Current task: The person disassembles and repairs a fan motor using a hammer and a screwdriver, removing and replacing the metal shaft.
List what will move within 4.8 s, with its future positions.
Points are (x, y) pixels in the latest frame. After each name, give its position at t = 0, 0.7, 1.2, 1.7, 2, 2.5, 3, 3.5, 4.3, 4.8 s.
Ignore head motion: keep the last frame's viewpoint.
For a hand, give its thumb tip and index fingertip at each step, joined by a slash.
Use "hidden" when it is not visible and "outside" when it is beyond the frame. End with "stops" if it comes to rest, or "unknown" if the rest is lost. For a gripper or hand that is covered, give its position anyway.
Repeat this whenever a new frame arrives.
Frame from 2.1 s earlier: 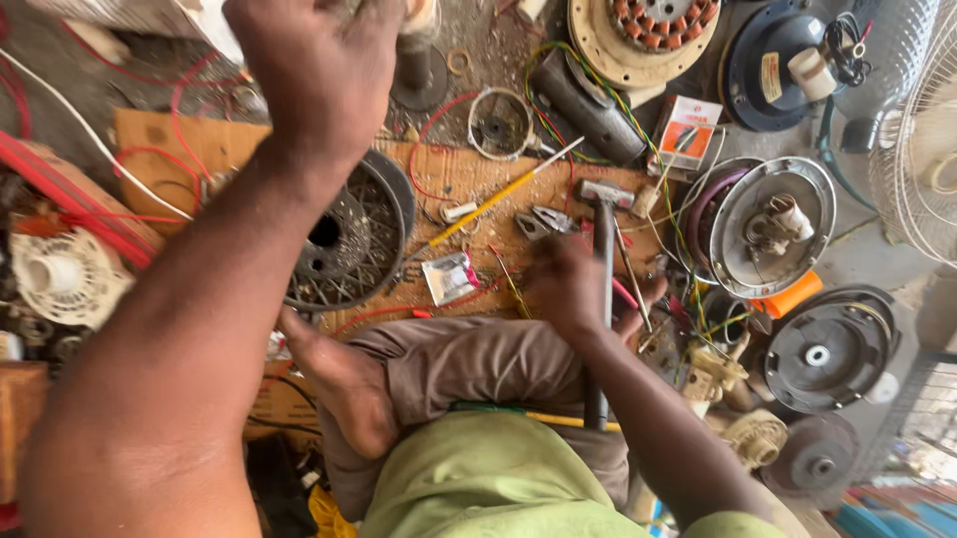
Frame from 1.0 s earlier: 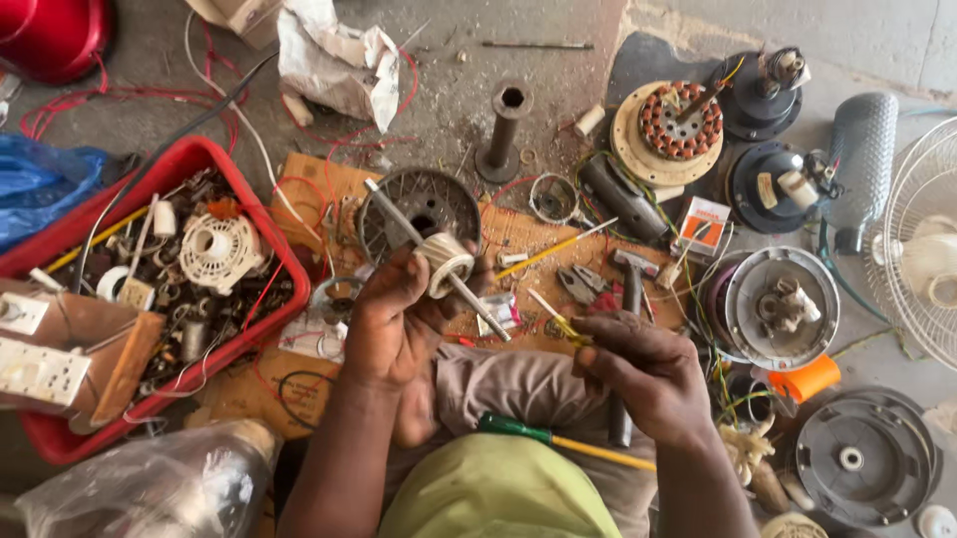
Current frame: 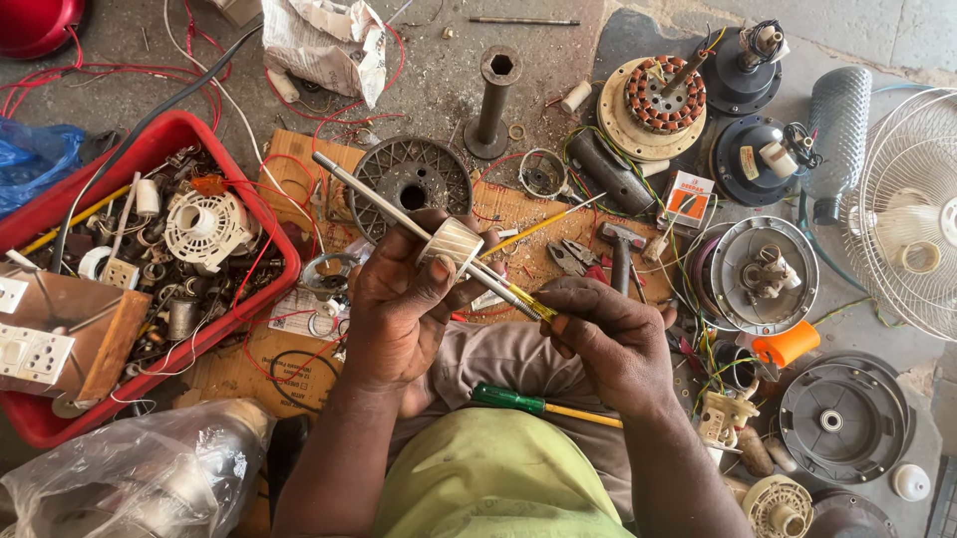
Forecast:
fan rotor with metal shaft: (450, 248) (447, 259) (445, 256) (446, 256) (430, 212) (453, 4) (495, 37) (497, 62) stops
small yellow tester screwdriver: (531, 302) (527, 310) (525, 306) (526, 307) (566, 259) (547, 298) (555, 308) stops
metal hammer: (621, 269) (621, 269) (621, 269) (621, 269) (621, 269) (621, 269) (628, 279) (623, 291) (624, 285) (657, 212)
left hand: (440, 263)/(443, 219) (432, 282)/(436, 227) (433, 275)/(437, 221) (437, 279)/(436, 223) (407, 201)/(435, 193) outside (485, 1)/(504, 23) (519, 91)/(506, 63) (517, 87)/(498, 62) (530, 81)/(501, 49)
right hand: (564, 326)/(549, 301) (557, 343)/(545, 313) (556, 336)/(544, 308) (557, 336)/(544, 309) (584, 273)/(577, 260) (547, 302)/(538, 302) (620, 256)/(625, 251) (609, 266)/(627, 255) (605, 257)/(601, 263) (640, 237)/(633, 226)

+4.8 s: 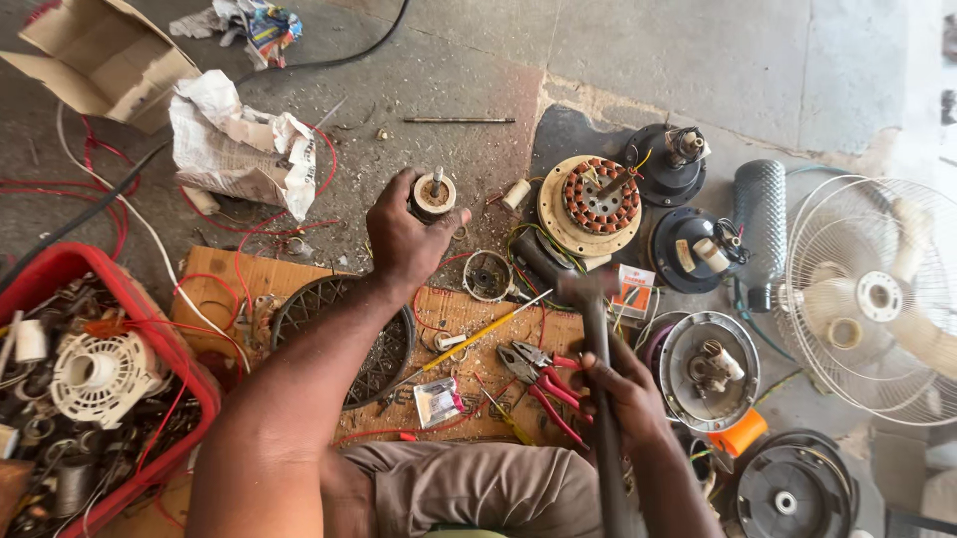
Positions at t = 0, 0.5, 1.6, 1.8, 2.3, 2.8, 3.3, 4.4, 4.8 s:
fan rotor with metal shaft: (434, 194) (443, 193) (408, 150) (370, 142) (354, 435) (355, 490) (374, 532) (374, 509) (463, 429)
small yellow tester screwdriver: (511, 421) (511, 421) (511, 421) (511, 421) (511, 421) (498, 393) (489, 517) (500, 421) (504, 421)
metal hammer: (601, 381) (441, 263) (587, 401) (577, 424) (578, 450) (572, 427) stops
left hand: (466, 209)/(433, 182) (461, 202)/(443, 179) (440, 159)/(424, 139) (385, 158)/(377, 113) (403, 455)/(374, 397) (412, 517)/(371, 463) outside/(402, 496) (407, 523)/(397, 465) (474, 469)/(461, 401)
right hand: (589, 362)/(581, 342) (496, 263)/(516, 195) (580, 367)/(585, 343) (576, 352)/(561, 351) (551, 369)/(553, 363) (484, 387)/(490, 372) outside/(489, 516) (538, 445)/(522, 424) (505, 414)/(480, 384)

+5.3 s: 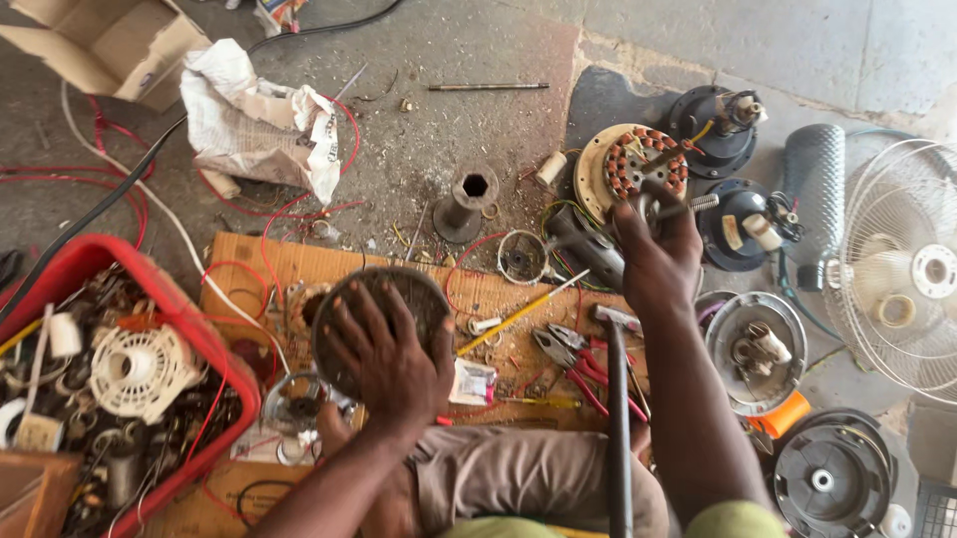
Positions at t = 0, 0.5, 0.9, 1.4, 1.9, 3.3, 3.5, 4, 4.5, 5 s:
fan rotor with metal shaft: (658, 214) (552, 175) (551, 177) (587, 349) (422, 481) (429, 524) (429, 522) (425, 522) (425, 509) (412, 479)
small yellow tester screwdriver: (547, 400) (547, 400) (547, 400) (547, 400) (541, 404) (533, 536) outside (544, 537) (546, 528) (555, 408)
left hand: (449, 324)/(387, 284) (452, 330)/(390, 293) (450, 324)/(388, 287) (443, 372)/(405, 319) (477, 532)/(441, 476) (449, 537)/(447, 490) outside/(446, 487) (440, 534)/(437, 480) (426, 531)/(431, 467) (452, 502)/(420, 436)
right hand: (629, 210)/(647, 185) (524, 173)/(545, 146) (526, 177)/(551, 150) (578, 347)/(585, 302) (534, 385)/(529, 377) outside/(548, 530) outside outside/(543, 530) (559, 534)/(534, 512) (573, 437)/(557, 399)

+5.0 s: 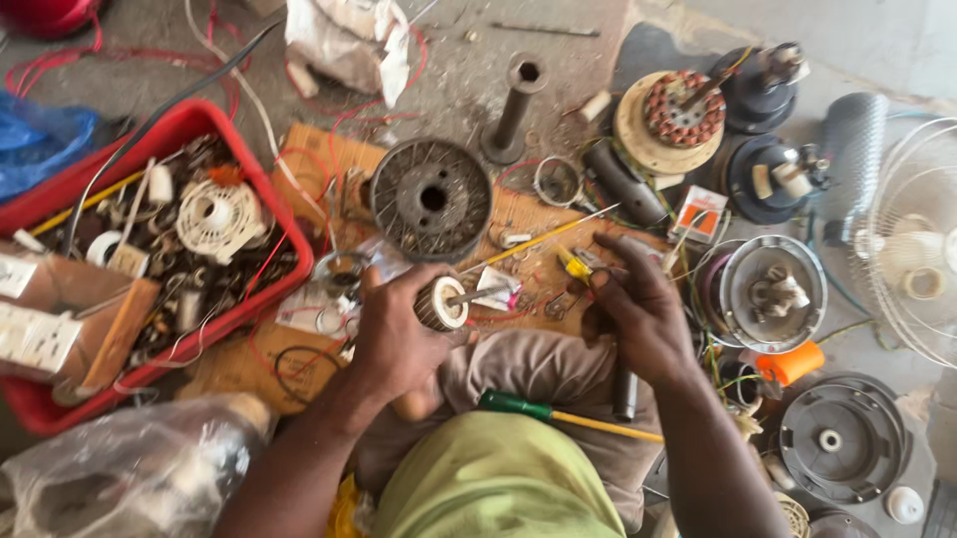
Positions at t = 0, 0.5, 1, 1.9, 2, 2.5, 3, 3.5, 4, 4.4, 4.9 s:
fan rotor with metal shaft: (441, 303) (644, 227) (599, 120) (547, 281) (538, 307) (505, 344) (500, 346) (494, 338) (484, 333) (470, 331) (465, 330)
small yellow tester screwdriver: (574, 266) (674, 196) (618, 96) (575, 203) (584, 258) (630, 360) (598, 364) (589, 359) (592, 361) (576, 347) (571, 344)
left hand: (473, 332)/(453, 266) (487, 203)/(454, 163) (490, 200)/(438, 167) (595, 325)/(568, 244) (593, 350)/(575, 285) (543, 379)/(529, 319) (528, 368)/(522, 309) (521, 363)/(519, 296) (507, 360)/(508, 294) (493, 386)/(483, 306) (488, 382)/(475, 306)
right hand: (588, 293)/(576, 266) (655, 218)/(646, 207) (571, 126)/(601, 99) (567, 340)/(576, 236) (587, 335)/(574, 269) (669, 390)/(657, 354) (623, 390)/(613, 359) (619, 372)/(600, 355) (629, 352)/(588, 350) (617, 306)/(569, 336) (603, 305)/(560, 336)

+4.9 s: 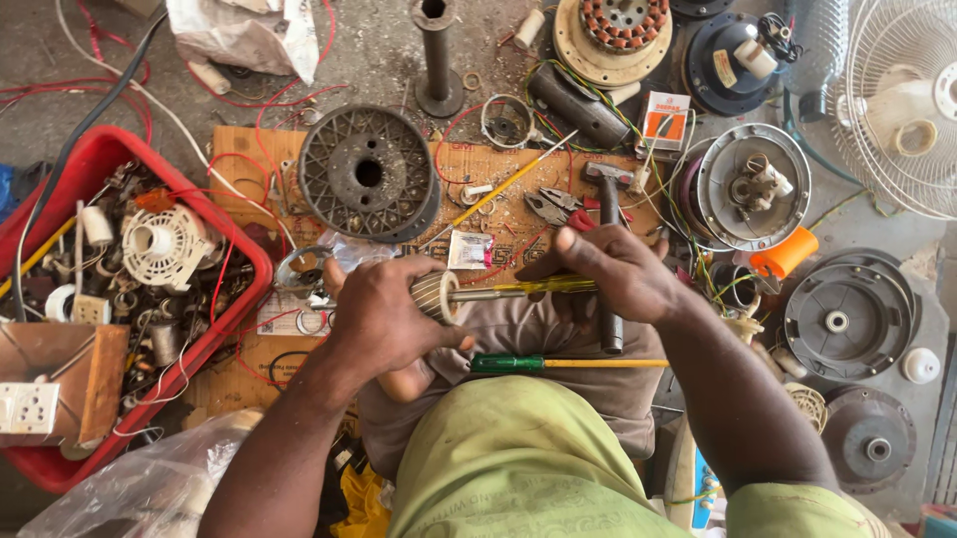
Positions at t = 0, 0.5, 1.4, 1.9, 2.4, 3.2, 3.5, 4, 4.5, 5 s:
fan rotor with metal shaft: (437, 296) (420, 275) (356, 321) (349, 301) (370, 270) (413, 272) (438, 266) (451, 273) (469, 270) (468, 277)
small yellow tester screwdriver: (544, 285) (489, 254) (488, 282) (488, 282) (488, 282) (488, 282) (488, 282) hidden hidden hidden
small brass bushing ring: hidden hidden hidden hidden hidden hidden hidden (605, 314) (597, 285) (600, 286)
left hand: (471, 342)/(442, 269) (458, 308)/(433, 270) (378, 357)/(366, 305) (332, 272)/(358, 275) (355, 276)/(370, 260) (404, 278)/(406, 271) (426, 257)/(442, 255) (453, 277)/(467, 263) (478, 282)/(482, 266) (494, 303)/(491, 270)
right hand: (565, 238)/(534, 280) (479, 254)/(479, 239) (642, 333)/(663, 328) (650, 333)/(651, 328) (668, 350)/(670, 344) (656, 314)/(668, 316) (769, 409)/(775, 407) (616, 325)/(617, 309) (616, 298)/(616, 275) (614, 304)/(615, 280)

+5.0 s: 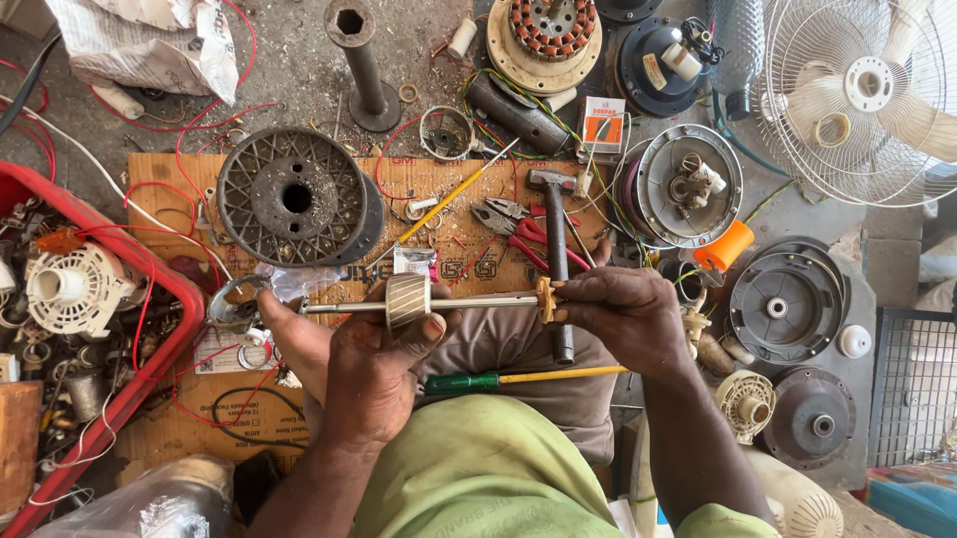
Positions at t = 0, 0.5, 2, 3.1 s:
fan rotor with metal shaft: (408, 303) (458, 324) (428, 283) (408, 238)
small brass bushing ring: (546, 299) (562, 250) (462, 163) (404, 205)
left hand: (437, 329)/(432, 294) (455, 404)/(442, 308) (439, 309)/(427, 267) (369, 248)/(386, 242)
right hand: (561, 315)/(560, 292) (591, 245)/(573, 227) (477, 170)/(458, 147) (426, 205)/(380, 206)

